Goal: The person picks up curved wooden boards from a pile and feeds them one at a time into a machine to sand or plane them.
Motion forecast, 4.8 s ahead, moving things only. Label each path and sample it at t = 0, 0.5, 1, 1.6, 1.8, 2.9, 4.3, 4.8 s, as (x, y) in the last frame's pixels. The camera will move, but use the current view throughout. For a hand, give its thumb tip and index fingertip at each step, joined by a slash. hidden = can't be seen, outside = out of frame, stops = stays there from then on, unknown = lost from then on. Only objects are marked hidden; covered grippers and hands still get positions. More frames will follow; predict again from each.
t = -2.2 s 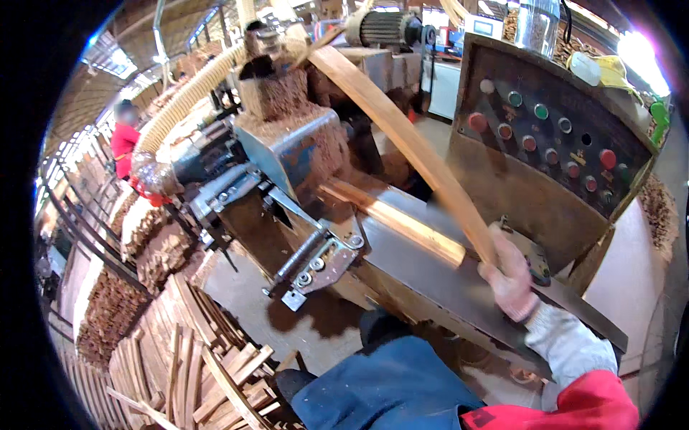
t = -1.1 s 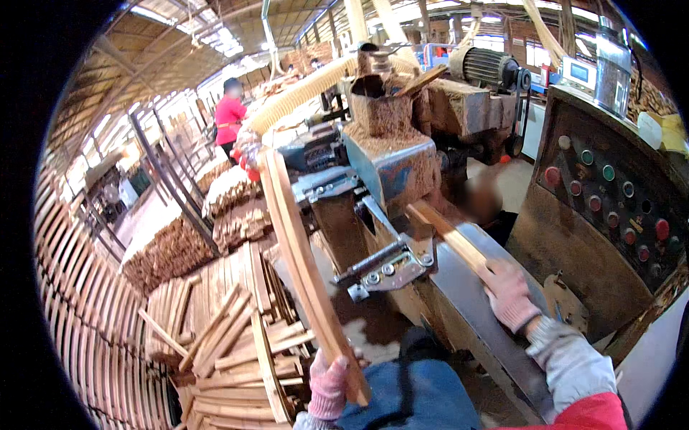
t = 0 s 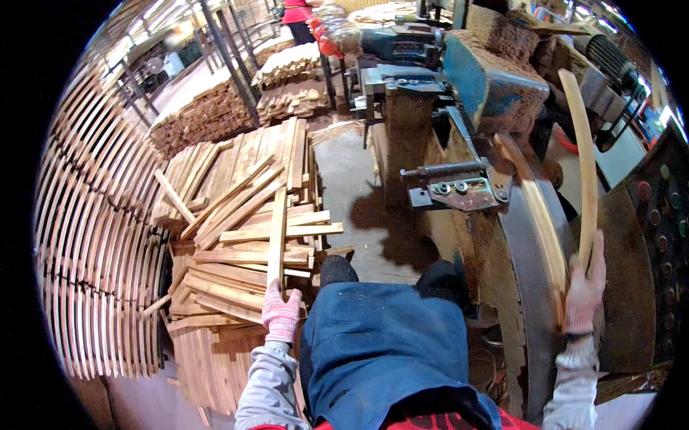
pair of curved wooden boards: (587, 167) (542, 238) (520, 186) (469, 156) (469, 156) hidden hidden hidden
pair of curved wooden boards: (277, 236) (284, 217) (259, 236) (553, 244) (566, 284) (556, 278) (579, 160) (557, 229)
left hand: (300, 291)/(280, 278) (290, 274)/(267, 256) (296, 264)/(280, 252) (466, 266)/(445, 226) (297, 267)/(270, 269) (257, 306)/(267, 306) (290, 209)/(283, 203) (314, 185)/(310, 178)
right hand: (580, 261)/(597, 235) (556, 350)/(570, 320) (559, 257)/(559, 233) (542, 363)/(568, 329) (552, 391)/(573, 375) (558, 377)/(565, 359) (554, 267)/(582, 245) (540, 343)/(568, 317)

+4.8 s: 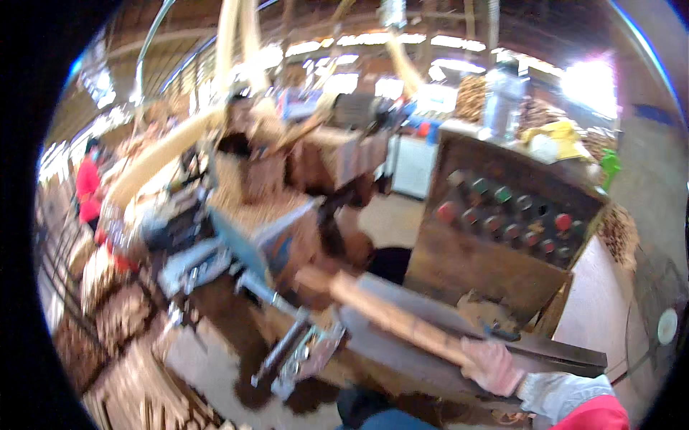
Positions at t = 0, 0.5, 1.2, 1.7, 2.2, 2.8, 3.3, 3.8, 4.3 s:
pair of curved wooden boards: (398, 320) (369, 305) (337, 287) hidden hidden hidden hidden hidden hidden
bunch of curved wooden boards: hidden hidden outside outside outside outside outside (278, 387) (460, 357)
left hand: (201, 417)/(192, 411) (322, 355)/(322, 340) outside outside outside outside outside/(322, 426) (343, 392)/(340, 377) (342, 392)/(294, 377)
right hand: (469, 373)/(467, 344) (406, 336)/(400, 316) (371, 301)/(359, 286) outside outside outside/(378, 416) (494, 368)/(482, 355) (401, 393)/(373, 358) (530, 380)/(525, 358)

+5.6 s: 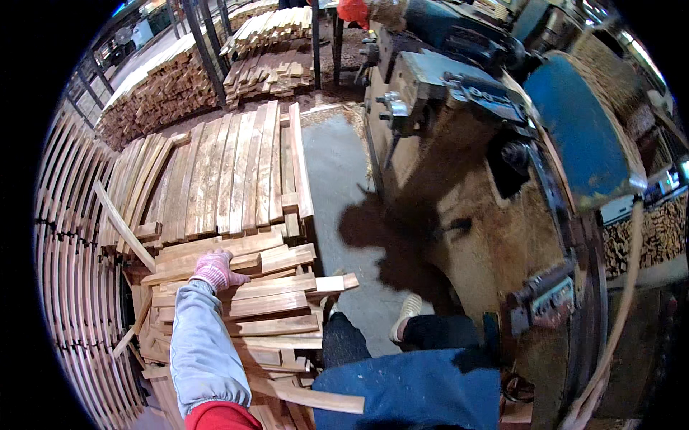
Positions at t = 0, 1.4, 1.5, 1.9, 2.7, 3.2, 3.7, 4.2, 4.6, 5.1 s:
bunch of curved wooden boards: (624, 301) (622, 263) hidden hidden hidden hidden hidden hidden hidden hidden
bunch of curved wooden boards: (210, 267) (387, 391) (405, 401) outside (597, 365) (629, 262) (624, 355) (641, 229) (579, 371) (605, 303)
bunch of curved wooden boards: hidden hidden hidden hidden (238, 324) (238, 324) (272, 292) (272, 295) (253, 295) outside
thin curved wooden board: (296, 396) (296, 396) (296, 396) (296, 396) (296, 396) (262, 379) hidden hidden hidden hidden
left hand: (245, 282)/(227, 255) (324, 345)/(332, 298) (294, 332)/(313, 301) (369, 416)/(377, 389) (321, 380)/(272, 379) (265, 370)/(263, 365) (223, 327)/(213, 300) (228, 343)/(211, 298) (234, 356)/(203, 322) outside/(382, 377)
right hand: (584, 398)/(601, 381) outside/(428, 382) outside/(444, 389) outside/(442, 424) (570, 428)/(595, 408) (591, 357)/(619, 333) (577, 424)/(599, 407) (604, 323)/(626, 301) outside/(575, 423) (572, 328)/(588, 309)

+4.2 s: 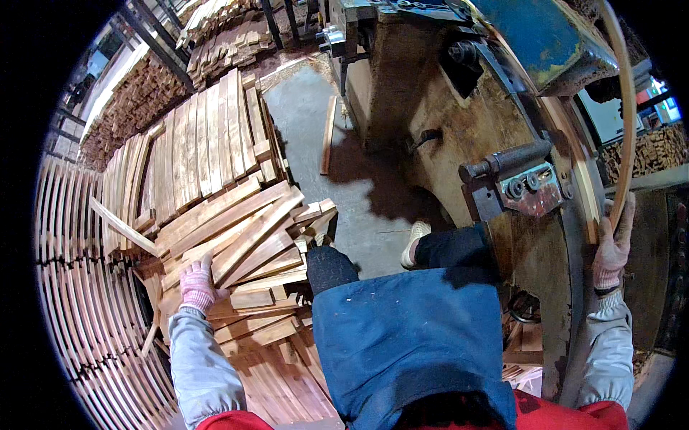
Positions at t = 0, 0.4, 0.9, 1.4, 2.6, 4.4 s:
bunch of curved wooden boards: (627, 118) (588, 285) (597, 189) (612, 172) hidden hidden
bunch of curved wooden boards: (256, 236) (235, 238) (329, 360) (431, 322) (550, 157) (580, 172)
curved wooden board: hidden hidden hidden (527, 286) (607, 201) hidden
pair of curved wooden boards: hidden hidden hidden (253, 278) (253, 278) (290, 204)
left hand: (227, 297)/(206, 257) (233, 305)/(201, 281) (281, 356)/(333, 275) (443, 385)/(448, 312) (560, 289)/(540, 221) (271, 246)/(258, 214)
right hand: (607, 227)/(628, 202) (578, 368)/(591, 348) (567, 226)/(581, 203) (521, 345)/(525, 326) (563, 335)/(593, 287) (601, 236)/(610, 214)

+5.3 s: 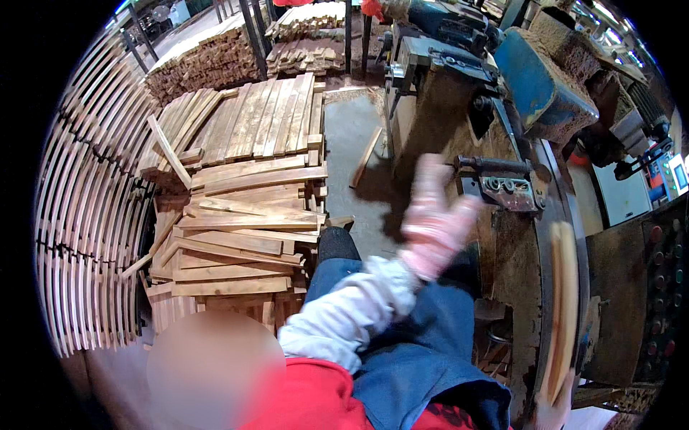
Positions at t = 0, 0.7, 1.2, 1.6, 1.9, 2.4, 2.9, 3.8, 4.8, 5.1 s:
pair of curved wooden boards: (561, 312) (601, 167) (577, 316) (617, 170) (582, 204) (565, 227) (557, 191) hidden hidden hidden
pair of curved wooden boards: (250, 223) (252, 219) (267, 205) (264, 215) (249, 218) (260, 125) (491, 154) (609, 162) (555, 191) (570, 177)
pair of curved wooden boards: hidden hidden hidden hidden hidden hidden (242, 237) (251, 227) (232, 130) (671, 153)
left hand: (474, 203)/(432, 159) (277, 240)/(263, 214) (276, 227)/(273, 211) (276, 246)/(272, 219) (254, 233)/(251, 214) (277, 150)/(267, 136) (493, 112)/(492, 118) (289, 252)/(304, 238) (240, 123)/(225, 102) (451, 50)/(433, 29)
right hand: (544, 390)/(571, 368) (581, 262)/(605, 241) (555, 393)/(575, 379) (594, 247)/(611, 234) (571, 308)/(590, 285) (573, 304)/(580, 283) (527, 317)/(540, 253) (589, 244)/(605, 231) (561, 247)/(571, 225) (516, 306)/(554, 258)

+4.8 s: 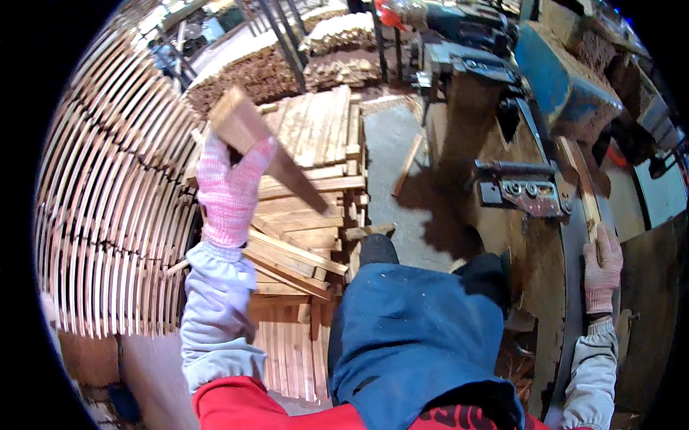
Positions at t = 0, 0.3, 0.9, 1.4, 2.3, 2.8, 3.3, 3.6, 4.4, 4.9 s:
pair of curved wooden boards: (584, 193) (591, 176) hidden hidden hidden hidden hidden hidden hidden hidden
pair of curved wooden boards: (264, 145) (551, 77) (611, 290) (606, 111) (585, 202) (593, 184) hidden hidden hidden hidden
bunch of curved wooden boards: (289, 269) (289, 269) (289, 269) (261, 253) (248, 271) (184, 222) (593, 292) (618, 306) (643, 142) (595, 298)
curved wooden board: hidden hidden hidden hidden hidden hidden (499, 176) (496, 191) (490, 186) (503, 198)
left hand: (267, 140)/(254, 122) (426, 59)/(416, 41) (341, 227)/(310, 225) (315, 260)/(296, 289) (294, 299)/(300, 300) (392, 314)/(354, 287) (489, 302)/(478, 267) (484, 308)/(474, 275) (489, 305)/(474, 274) (524, 264)/(512, 247)
right hand: (592, 255)/(602, 230) (536, 315)/(574, 264) (583, 385)/(610, 371) (610, 219)/(625, 199) (604, 262)/(613, 240) (339, 295)/(392, 222) (560, 384)/(606, 352) (565, 388)/(607, 371) (605, 240)/(631, 222) (577, 389)/(586, 372)

